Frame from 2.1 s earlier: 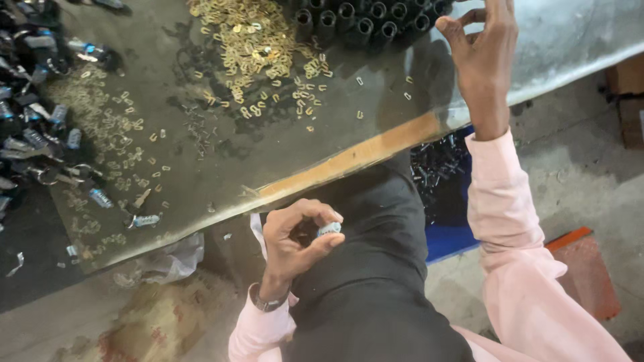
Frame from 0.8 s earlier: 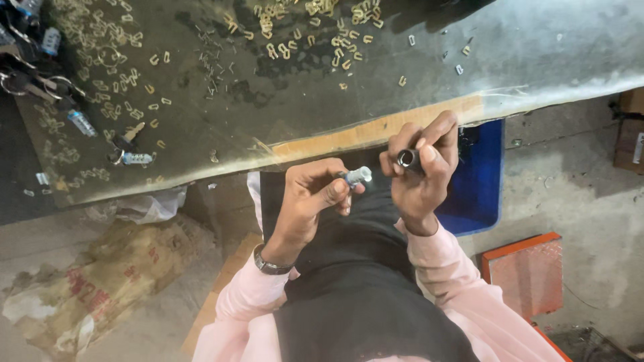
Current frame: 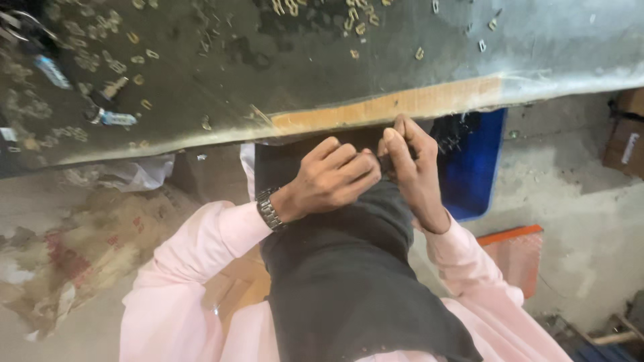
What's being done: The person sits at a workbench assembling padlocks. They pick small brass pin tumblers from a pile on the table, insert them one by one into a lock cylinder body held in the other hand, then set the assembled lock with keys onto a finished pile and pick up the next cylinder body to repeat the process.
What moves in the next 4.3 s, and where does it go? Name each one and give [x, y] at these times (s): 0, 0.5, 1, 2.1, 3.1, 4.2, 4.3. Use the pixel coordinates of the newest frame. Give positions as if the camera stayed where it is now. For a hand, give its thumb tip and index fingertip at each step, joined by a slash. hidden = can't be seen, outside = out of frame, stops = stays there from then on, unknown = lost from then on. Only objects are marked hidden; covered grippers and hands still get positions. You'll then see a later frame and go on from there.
handful of lock cylinders with keys: hidden hidden hidden outside [67, 22] stops
left hand: [373, 179]/[381, 166] [30, 69]/[18, 34] unknown
right hand: [396, 136]/[398, 153] [537, 126]/[534, 119] [525, 117]/[517, 109] [423, 244]/[417, 230] [365, 128]/[366, 102] [400, 139]/[377, 139] [403, 135]/[374, 139]

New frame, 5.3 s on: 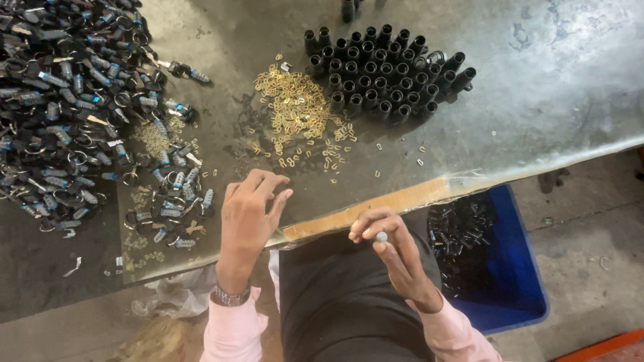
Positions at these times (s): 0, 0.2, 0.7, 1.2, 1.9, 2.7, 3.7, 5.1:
silver lock cylinder with keys: [381, 237] [376, 243] [371, 239] [383, 230] [370, 229] [359, 226] [360, 232] [331, 231]
left hand: [290, 194]/[287, 182] [290, 195]/[286, 185] [296, 205]/[293, 195] [286, 196]/[273, 168] [316, 213]/[292, 178] [319, 245]/[315, 239] [344, 232]/[340, 224] [339, 236]/[336, 226]
right hand: [377, 243]/[369, 239] [370, 247]/[369, 238] [371, 245]/[364, 237] [385, 235]/[369, 235] [366, 239]/[364, 228] [361, 235]/[359, 226] [371, 238]/[367, 233] [439, 120]/[452, 112]

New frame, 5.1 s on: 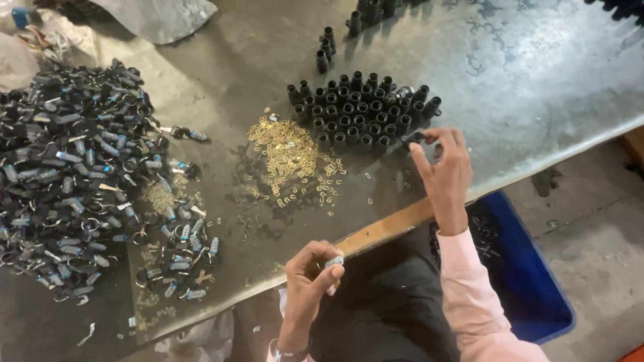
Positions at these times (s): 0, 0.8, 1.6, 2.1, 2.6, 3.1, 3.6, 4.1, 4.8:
silver lock cylinder with keys: [333, 263] [316, 264] [340, 268] [358, 272] [396, 282] hidden hidden hidden hidden
black tubular lock housing: [414, 140] [393, 215] [370, 260] [375, 267] [414, 277] hidden hidden hidden hidden
silver lock cylinder with keys: hidden hidden hidden hidden hidden hidden [336, 273] [377, 275] [352, 279]
silver lock cylinder with keys: hidden hidden hidden hidden hidden [219, 252] [244, 224] stops
small brass tumbler: hidden hidden hidden hidden hidden hidden hidden [292, 244] [293, 285]
left hand: [341, 267]/[338, 258] [314, 271]/[321, 269] [330, 275]/[335, 272] [348, 284]/[344, 280] [345, 294]/[335, 272] [227, 255]/[217, 250] [297, 267]/[285, 247] [306, 257]/[276, 236] [297, 295]/[293, 287]
right hand: [417, 146]/[428, 137] [409, 213]/[384, 209] [384, 240]/[375, 252] [380, 248]/[379, 260] [420, 265]/[419, 267] [412, 272]/[406, 255] [321, 283]/[318, 266] [373, 278]/[361, 281] [349, 294]/[353, 274]

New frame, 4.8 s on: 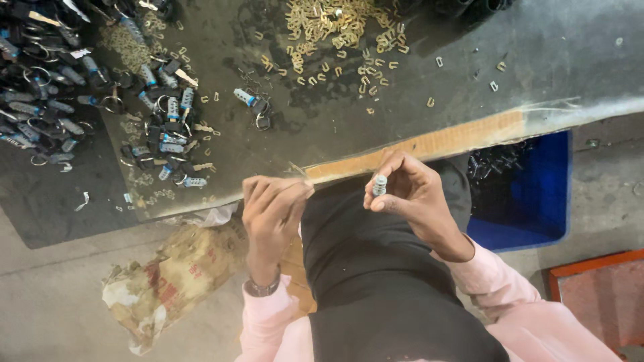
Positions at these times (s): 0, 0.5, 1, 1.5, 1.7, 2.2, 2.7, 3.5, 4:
silver lock cylinder with keys: [379, 186] [380, 188] [380, 184] [379, 185] [378, 184] [381, 180] [379, 173] [382, 173] [336, 184]
small brass tumbler: [308, 182] [358, 181] hidden hidden hidden [371, 177] hidden hidden hidden
left hand: [311, 193]/[308, 186] [351, 188]/[349, 178] [353, 186]/[350, 182] [352, 181]/[352, 176] [350, 180]/[348, 173] [363, 181]/[360, 175] [371, 176]/[367, 172] [378, 175]/[383, 159] [338, 186]/[349, 178]
right hand: [372, 202]/[381, 180] [375, 207]/[387, 188] [378, 200]/[386, 184] [378, 199]/[386, 185] [379, 198]/[386, 183] [383, 195]/[390, 179] [380, 186]/[388, 173] [385, 187]/[395, 174] [520, 72]/[535, 46]

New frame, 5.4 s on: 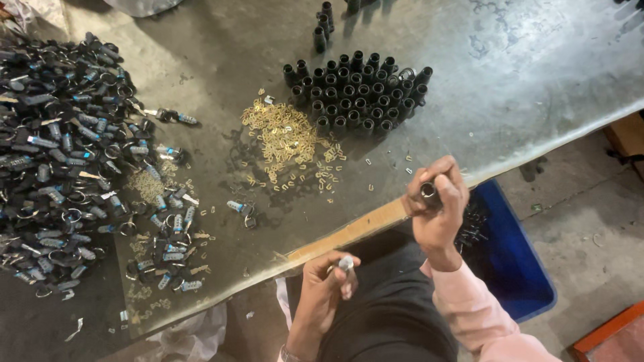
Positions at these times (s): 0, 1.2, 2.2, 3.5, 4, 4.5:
black tubular lock housing: [430, 194] [387, 238] [386, 247] [462, 244] hidden hidden
silver lock cylinder with keys: [240, 208] [240, 208] [240, 208] [240, 208] [241, 212] [391, 250]
left hand: [342, 272]/[355, 265] [333, 269]/[349, 285] [351, 269]/[358, 287] [272, 230]/[263, 219] [248, 217]/[242, 218] [354, 227]/[327, 193]
right hand: [447, 177]/[433, 180] [392, 215]/[392, 226] [398, 223]/[393, 239] [473, 234]/[481, 231] [334, 265]/[319, 261] [393, 255]/[380, 252]

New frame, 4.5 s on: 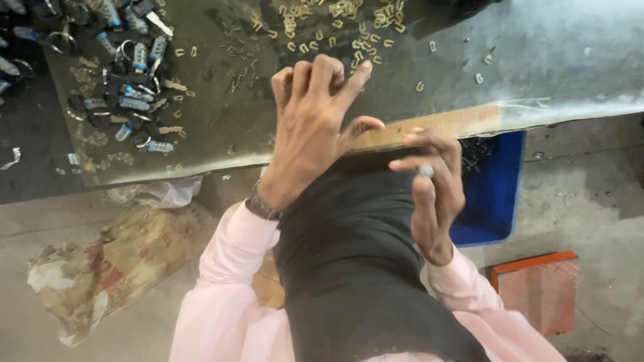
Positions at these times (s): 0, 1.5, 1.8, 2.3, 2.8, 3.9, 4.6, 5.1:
silver lock cylinder with keys: [426, 171] [385, 161] [381, 164] [360, 166] [331, 160] [305, 146] [308, 157] [363, 168]
black tubular lock housing: outside outside outside outside outside outside [643, 44] [478, 137]
left hand: [382, 127]/[364, 69] [358, 169]/[356, 156] [368, 163]/[366, 155] [360, 168]/[364, 154] [336, 164]/[333, 151] [313, 155]/[315, 138] [306, 171]/[324, 173] [354, 174]/[362, 173]
right hand: [427, 178]/[404, 167] [398, 166]/[387, 155] [389, 171]/[386, 163] [370, 176]/[373, 169] [563, 5]/outside outside outside/[629, 21] [482, 140]/[478, 133]

